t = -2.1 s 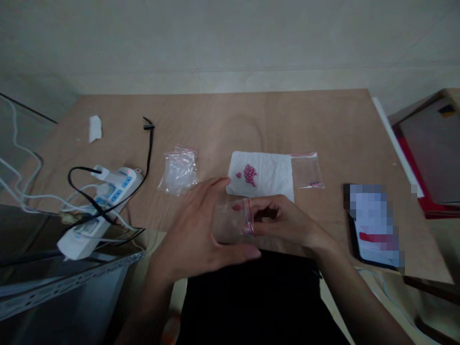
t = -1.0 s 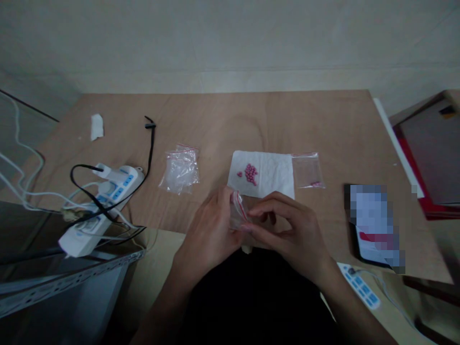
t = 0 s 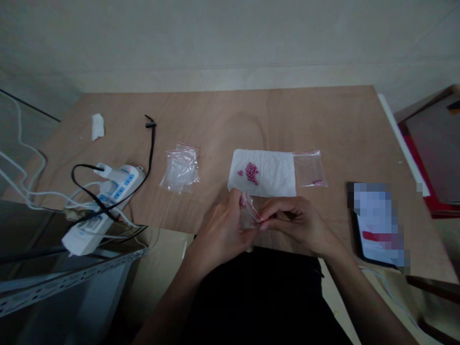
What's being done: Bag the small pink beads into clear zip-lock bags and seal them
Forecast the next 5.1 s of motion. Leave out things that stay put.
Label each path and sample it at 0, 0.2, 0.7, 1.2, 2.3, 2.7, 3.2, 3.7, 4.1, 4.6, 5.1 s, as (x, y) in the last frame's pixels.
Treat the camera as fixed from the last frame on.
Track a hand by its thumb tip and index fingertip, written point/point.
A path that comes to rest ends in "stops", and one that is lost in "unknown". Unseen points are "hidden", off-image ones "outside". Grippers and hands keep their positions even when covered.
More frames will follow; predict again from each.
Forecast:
clear zip-lock bag: (249, 213) (249, 215) (254, 218) (253, 220) (252, 236) (251, 231) (231, 221) (240, 215) (235, 214) (235, 208) (239, 212)
left hand: (255, 224)/(247, 208) (261, 226)/(251, 203) (245, 222)/(256, 219) (237, 222)/(254, 221) (250, 217)/(251, 217) (257, 240)/(252, 220) (246, 220)/(236, 213) (253, 222)/(249, 202) (251, 211)/(241, 205) (251, 207)/(238, 200) (252, 218)/(242, 197)
right hand: (256, 226)/(259, 225) (253, 225)/(259, 225) (255, 218)/(254, 219) (262, 214)/(256, 218) (251, 244)/(251, 236) (247, 237)/(248, 227) (255, 180)/(253, 180) (250, 217)/(239, 219) (258, 184)/(253, 182) (255, 180)/(254, 181) (255, 212)/(250, 212)

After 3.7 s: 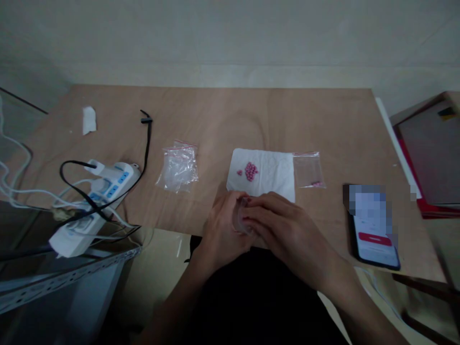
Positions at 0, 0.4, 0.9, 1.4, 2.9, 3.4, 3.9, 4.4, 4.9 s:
clear zip-lock bag: (241, 217) (236, 215) (236, 209) (241, 214) (264, 214) stops
left hand: (254, 224)/(250, 204) (252, 212)/(242, 206) (252, 209)/(240, 201) (254, 220)/(244, 198) (260, 208)/(257, 214) (264, 215)/(263, 213) (254, 209)/(254, 212) (257, 213)/(258, 214) (266, 217)/(265, 215)
right hand: (252, 219)/(241, 221) (260, 185)/(255, 182) (258, 181)/(256, 181) (258, 214)/(252, 214) (272, 211)/(272, 215) (269, 215)/(267, 214) (273, 212)/(271, 211) (272, 213)/(269, 216) (264, 217)/(264, 219)

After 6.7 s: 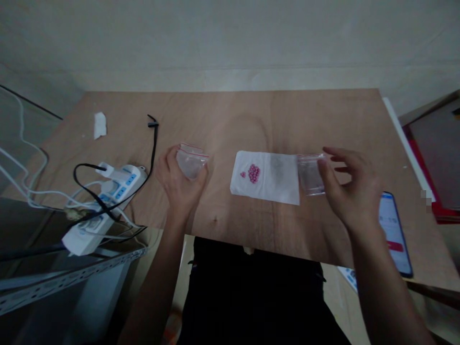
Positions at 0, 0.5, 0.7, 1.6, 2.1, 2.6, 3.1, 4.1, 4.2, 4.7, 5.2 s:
clear zip-lock bag: (191, 163) (237, 203) (245, 212) (228, 213) (231, 214) (231, 212) (248, 199) (246, 199) (247, 199) (256, 207) (260, 207)
left hand: (206, 165)/(183, 148) (250, 214)/(249, 177) (251, 218)/(251, 195) (237, 210)/(233, 209) (239, 210)/(236, 209) (240, 209)/(237, 208) (256, 201)/(253, 193) (260, 200)/(254, 191) (263, 203)/(255, 192) (248, 203)/(245, 199) (249, 200)/(247, 201)
right hand: (318, 162)/(318, 151) (245, 206)/(241, 208) (245, 221)/(249, 220) (264, 167)/(258, 169) (267, 164)/(261, 165) (276, 163)/(269, 162) (259, 187)/(253, 184) (267, 168)/(266, 169) (254, 189)/(250, 188) (269, 204)/(267, 197) (273, 203)/(273, 206)

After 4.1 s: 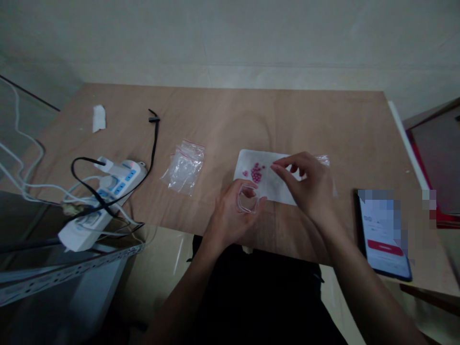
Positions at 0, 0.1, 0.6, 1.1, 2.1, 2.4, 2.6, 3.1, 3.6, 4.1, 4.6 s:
clear zip-lock bag: (247, 199) (249, 199) (261, 211) (267, 211) (269, 207) (326, 182) (323, 181) stops
clear zip-lock bag: hidden hidden hidden hidden hidden hidden (190, 159) (220, 183) (235, 197) (234, 197) (240, 198)
left hand: (262, 200)/(257, 191) (266, 204)/(258, 193) (251, 204)/(248, 200) (253, 201)/(250, 202) (265, 205)/(264, 207) (217, 172)/(199, 160) (209, 167)/(180, 151) (238, 190)/(220, 159) (250, 209)/(237, 176) (250, 208)/(237, 177) (256, 208)/(245, 177)
right hand: (270, 169)/(269, 169) (258, 190)/(253, 188) (273, 205)/(270, 198) (277, 204)/(277, 207) (273, 203)/(270, 206) (328, 164)/(325, 156) (327, 159)/(345, 143) (276, 172)/(268, 168) (254, 181)/(255, 176) (267, 175)/(260, 176) (269, 173)/(264, 174)

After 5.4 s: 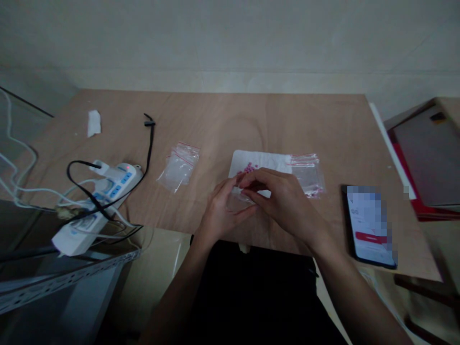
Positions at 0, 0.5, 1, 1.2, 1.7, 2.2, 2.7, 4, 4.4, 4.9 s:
clear zip-lock bag: (240, 196) (249, 199) (256, 200) (251, 201) (258, 204) (313, 178) (306, 176) stops
clear zip-lock bag: hidden hidden hidden hidden hidden (186, 163) (186, 161) (226, 196) (225, 196) (229, 197)
left hand: (256, 204)/(249, 176) (245, 194)/(240, 183) (247, 193)/(243, 195) (250, 194)/(246, 199) (258, 199)/(256, 200) (205, 169)/(180, 153) (200, 170)/(180, 157) (245, 204)/(231, 181) (246, 203)/(230, 181) (249, 203)/(236, 180)
right hand: (246, 190)/(239, 189) (259, 191)/(253, 193) (265, 190)/(265, 196) (259, 196)/(258, 197) (260, 197)/(258, 202) (315, 157)/(319, 149) (310, 160)/(315, 150) (257, 167)/(253, 171) (255, 166)/(253, 170) (236, 193)/(230, 193)

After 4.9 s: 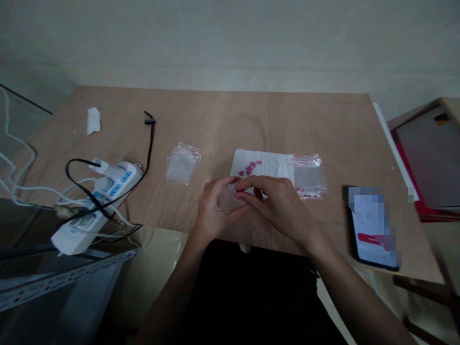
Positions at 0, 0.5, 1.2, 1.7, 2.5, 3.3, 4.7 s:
clear zip-lock bag: (230, 197) (231, 195) (233, 197) (249, 195) (252, 197) (254, 200) (308, 172)
left hand: (250, 203)/(237, 180) (248, 204)/(233, 182) (246, 200)/(233, 179) (242, 187)/(241, 189) (250, 191)/(248, 191) (251, 193)/(248, 193) (221, 175)/(203, 153)
right hand: (237, 193)/(232, 193) (260, 162)/(257, 162) (250, 191)/(247, 193) (263, 190)/(266, 167) (259, 193)/(258, 193) (260, 189)/(257, 193) (289, 163)/(282, 156)

